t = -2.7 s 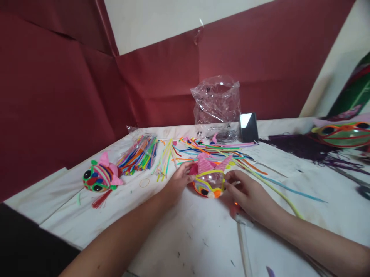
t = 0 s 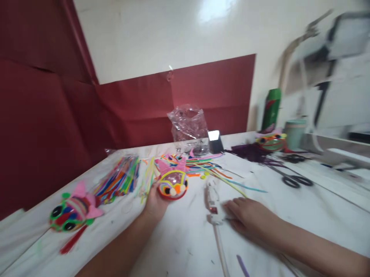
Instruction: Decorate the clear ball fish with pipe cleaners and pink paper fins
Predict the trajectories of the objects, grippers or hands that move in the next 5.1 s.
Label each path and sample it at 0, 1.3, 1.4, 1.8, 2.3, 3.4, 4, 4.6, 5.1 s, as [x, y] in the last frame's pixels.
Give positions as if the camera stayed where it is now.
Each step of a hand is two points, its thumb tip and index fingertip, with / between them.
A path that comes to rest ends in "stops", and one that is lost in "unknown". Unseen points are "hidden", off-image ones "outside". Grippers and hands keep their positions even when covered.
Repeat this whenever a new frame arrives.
clear ball fish with pink fins and yellow trim: [172, 183] [166, 179] [167, 180] [170, 182] [181, 190] [194, 196] [194, 196] [189, 194] [191, 197]
white hot glue gun: [215, 211] [257, 181] stops
left hand: [160, 181]/[164, 173] [154, 178]/[159, 170] [154, 178]/[160, 171] [155, 179]/[164, 174] [172, 187]/[171, 178] [191, 202]/[182, 183] [191, 204]/[184, 183] [181, 194]/[178, 181] [185, 198]/[182, 178]
right hand: [236, 218]/[228, 214] [206, 176]/[210, 181] [202, 186]/[208, 192] [206, 182]/[214, 190] [201, 192]/[201, 186] [196, 203]/[191, 188] [196, 203]/[190, 187] [195, 200]/[191, 183] [200, 190]/[194, 187]

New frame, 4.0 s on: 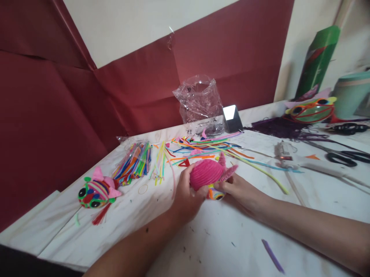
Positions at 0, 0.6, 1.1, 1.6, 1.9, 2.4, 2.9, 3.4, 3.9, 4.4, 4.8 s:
clear ball fish with pink fins and yellow trim: [209, 178] [202, 176] [206, 179] [195, 177] [192, 177] [197, 183] [198, 183] [194, 179] [198, 172] [203, 175] [205, 175]
left hand: [206, 186]/[197, 164] [194, 176]/[190, 163] [199, 180]/[194, 160] [178, 169]/[193, 168] [174, 169]/[189, 169] [179, 172]/[193, 173] [183, 170]/[195, 173] [177, 168]/[189, 168] [184, 169]/[189, 163] [190, 171]/[191, 161] [198, 176]/[194, 162]
right hand: [211, 185]/[204, 169] [210, 182]/[205, 165] [215, 172]/[208, 169] [216, 174]/[206, 168] [215, 177]/[207, 171] [215, 173]/[218, 178] [214, 175]/[219, 177] [218, 168]/[220, 177] [210, 182]/[208, 175] [210, 186]/[207, 177] [210, 182]/[207, 179]

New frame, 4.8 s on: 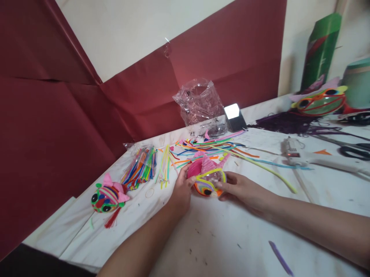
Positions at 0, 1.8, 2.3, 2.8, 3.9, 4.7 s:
clear ball fish with pink fins and yellow trim: [206, 177] [207, 181] [209, 180] [210, 179] [200, 181] [202, 185]
left hand: [200, 178]/[196, 165] [212, 188]/[191, 166] [217, 196]/[191, 164] [201, 178]/[197, 164] [192, 179]/[199, 171] [194, 178]/[208, 175]
right hand: [211, 184]/[210, 181] [213, 178]/[208, 184] [214, 174]/[209, 182] [213, 178]/[214, 175] [217, 181]/[216, 178] [222, 190]/[209, 179]

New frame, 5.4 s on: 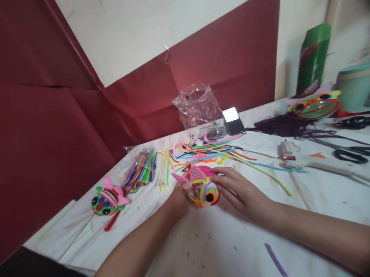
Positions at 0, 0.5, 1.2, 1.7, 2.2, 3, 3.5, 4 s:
clear ball fish with pink fins and yellow trim: [202, 188] [198, 187] [201, 180] [207, 174] [208, 175] [208, 176] [202, 177] [199, 179]
left hand: [197, 182]/[205, 173] [188, 183]/[198, 176] [199, 180]/[195, 168] [197, 179]/[194, 171] [178, 171]/[180, 179] [193, 179]/[191, 177] [199, 183]/[190, 162] [196, 191]/[189, 164]
right hand: [221, 186]/[209, 181] [222, 175]/[228, 183] [212, 187]/[210, 170] [217, 175]/[215, 167] [217, 172]/[216, 166] [216, 172]/[215, 167] [213, 180]/[205, 176] [213, 180]/[206, 187]

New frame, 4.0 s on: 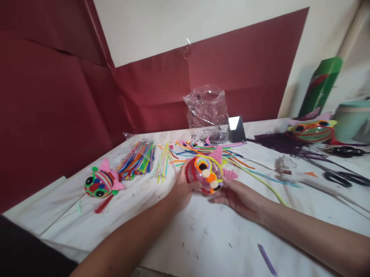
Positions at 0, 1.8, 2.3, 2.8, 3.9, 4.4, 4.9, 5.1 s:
clear ball fish with pink fins and yellow trim: [204, 175] [197, 169] [199, 170] [206, 205] [209, 208] [206, 189] [203, 174] [202, 174]
black-handled scissors: [334, 174] hidden hidden [272, 176] [240, 200] [237, 192] [241, 173] [242, 169]
left hand: [203, 185]/[195, 159] [195, 172]/[185, 158] [199, 182]/[189, 156] [185, 207]/[205, 174] [193, 198]/[210, 181] unknown

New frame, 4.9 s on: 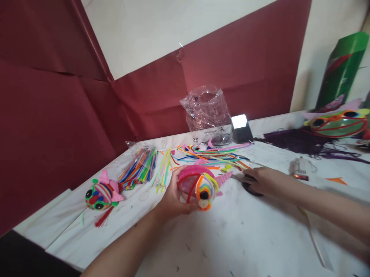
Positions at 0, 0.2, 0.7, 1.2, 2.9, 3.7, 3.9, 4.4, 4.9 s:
clear ball fish with pink fins and yellow trim: [198, 187] [197, 186] [202, 193] [207, 197] hidden [199, 187] [197, 185] [198, 182] [191, 177]
left hand: [200, 209]/[185, 166] [201, 207]/[184, 167] [205, 216]/[193, 174] [211, 222]/[198, 176] unknown
right hand: [250, 178]/[247, 180] [242, 177]/[230, 175] [236, 195]/[217, 191] [235, 199]/[219, 195] [224, 193]/[219, 186] [232, 192]/[230, 197] [234, 189]/[240, 195] [245, 189]/[252, 189] [266, 276]/outside

